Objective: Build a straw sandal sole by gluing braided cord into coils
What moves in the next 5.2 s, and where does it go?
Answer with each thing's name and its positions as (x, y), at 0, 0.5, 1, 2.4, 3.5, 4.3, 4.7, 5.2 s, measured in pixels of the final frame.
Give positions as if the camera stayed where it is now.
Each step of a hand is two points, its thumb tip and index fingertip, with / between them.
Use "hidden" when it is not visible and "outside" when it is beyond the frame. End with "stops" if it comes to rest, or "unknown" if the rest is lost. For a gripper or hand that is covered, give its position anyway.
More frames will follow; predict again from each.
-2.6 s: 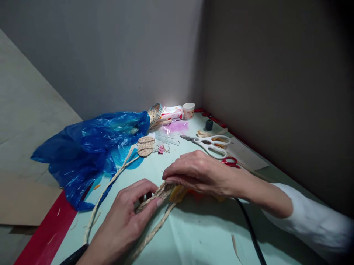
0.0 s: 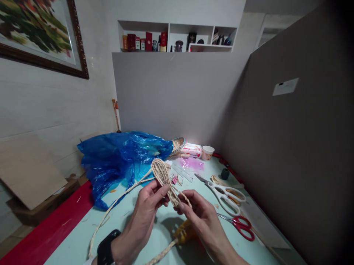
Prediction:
coiled braided straw sole: (165, 181) (176, 198) (172, 201) (169, 204) (155, 185) (161, 192) (150, 185) (147, 177)
yellow hot glue gun: (187, 231) (187, 231) (187, 231) (187, 231) (187, 231) (187, 231) (187, 231) (211, 214)
braided straw cord: (169, 247) (191, 230) (187, 235) (180, 242) (158, 242) (163, 237) (168, 230) (166, 214)
left hand: (172, 182)/(174, 185) (182, 200)/(185, 196) (171, 189)/(169, 198) (176, 193)/(175, 203) (167, 182)/(164, 184) (170, 194)/(167, 187) (161, 188)/(157, 182) (158, 177)/(155, 175)
right hand: (178, 202)/(178, 201) (179, 182)/(177, 185) (172, 188)/(174, 190) (176, 180)/(177, 192) (176, 209)/(174, 206) (185, 202)/(182, 203) (206, 223)/(210, 224) (222, 234)/(217, 228)

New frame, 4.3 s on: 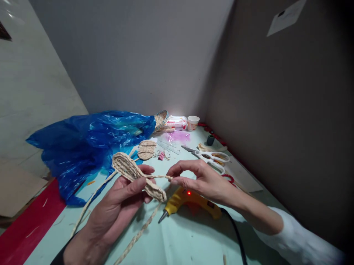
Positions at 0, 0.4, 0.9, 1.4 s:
coiled braided straw sole: (138, 177) (124, 171) (116, 164) (121, 163)
yellow hot glue gun: (188, 199) (188, 199) (200, 184) hidden
braided straw cord: (148, 222) (155, 211) (146, 199) (145, 201)
left hand: (149, 177)/(147, 168) (139, 171)/(134, 165) (130, 161)/(129, 159) (131, 158)/(131, 160)
right hand: (170, 180)/(167, 181) (194, 192)/(199, 191) (210, 196)/(205, 192) unknown

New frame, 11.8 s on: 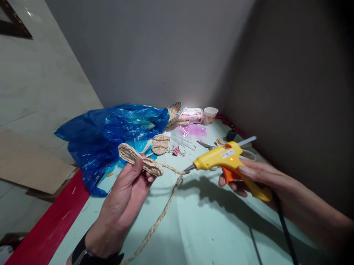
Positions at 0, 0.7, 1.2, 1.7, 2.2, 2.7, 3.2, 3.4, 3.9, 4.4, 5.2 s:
coiled braided straw sole: (141, 160) (146, 166) (150, 169) (154, 172) (159, 174) (161, 175) (168, 175) (175, 194) (179, 205) (178, 199) (180, 199)
yellow hot glue gun: (226, 160) (227, 202) stops
braided straw cord: (165, 210) (167, 216) (174, 218) (177, 220) (179, 228) (177, 230) (182, 228) (183, 227) (176, 230) (190, 224) (192, 219)
left hand: (143, 157)/(145, 157) (156, 169)/(154, 159) (161, 173)/(159, 163) (164, 175)/(161, 166) (168, 179)/(166, 173) (167, 176)/(165, 171) (152, 164)/(160, 158) (161, 171)/(163, 166) (185, 201)/(183, 208) (181, 198)/(180, 206) (187, 196)/(188, 199)
right hand: (239, 162)/(223, 180) (214, 188)/(204, 181) (208, 191)/(182, 185) (211, 198)/(183, 191) (195, 203)/(174, 182) (189, 213)/(175, 188) (198, 190)/(188, 175) (204, 196)/(188, 182) (202, 206)/(185, 179) (203, 183)/(196, 188) (194, 185)/(184, 189)

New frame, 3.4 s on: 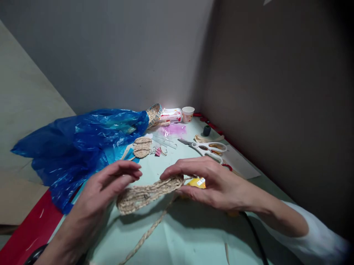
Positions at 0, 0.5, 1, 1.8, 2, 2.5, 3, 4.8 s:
coiled braided straw sole: (150, 194) (155, 204) (153, 198) (155, 198) (154, 196) (156, 204) (148, 213) (133, 198)
braided straw cord: (156, 224) (149, 228) (162, 220) (164, 214) (164, 213) (167, 213) (170, 200) (143, 174)
left hand: (135, 174)/(139, 169) (161, 199)/(161, 206) (158, 196)/(157, 205) (163, 193)/(164, 196) (161, 192)/(161, 197) (162, 194)/(161, 202) (155, 180)/(150, 184) (128, 166)/(129, 169)
right hand: (176, 191)/(161, 180) (175, 200)/(159, 178) (174, 178)/(169, 184) (167, 182)/(158, 187) (163, 186)/(156, 188) (163, 189)/(159, 192) (184, 157)/(176, 150) (186, 149)/(195, 162)

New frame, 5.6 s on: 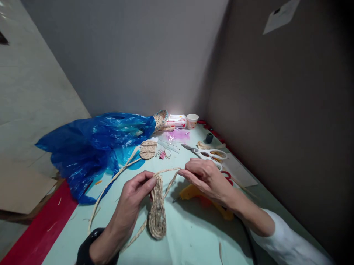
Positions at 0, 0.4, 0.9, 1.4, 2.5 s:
coiled braided straw sole: (157, 206) (162, 211) (160, 209) (159, 206) (151, 200)
braided straw cord: (170, 184) (178, 201) (174, 197) (174, 205) (167, 189)
left hand: (158, 177)/(159, 183) (162, 183)/(162, 186) (159, 186)/(158, 185) (157, 182)/(157, 185) (149, 170)/(145, 164)
right hand: (179, 171)/(192, 183) (178, 180)/(176, 176) (177, 183)/(177, 185) (172, 194)/(172, 193) (202, 187)/(208, 189)

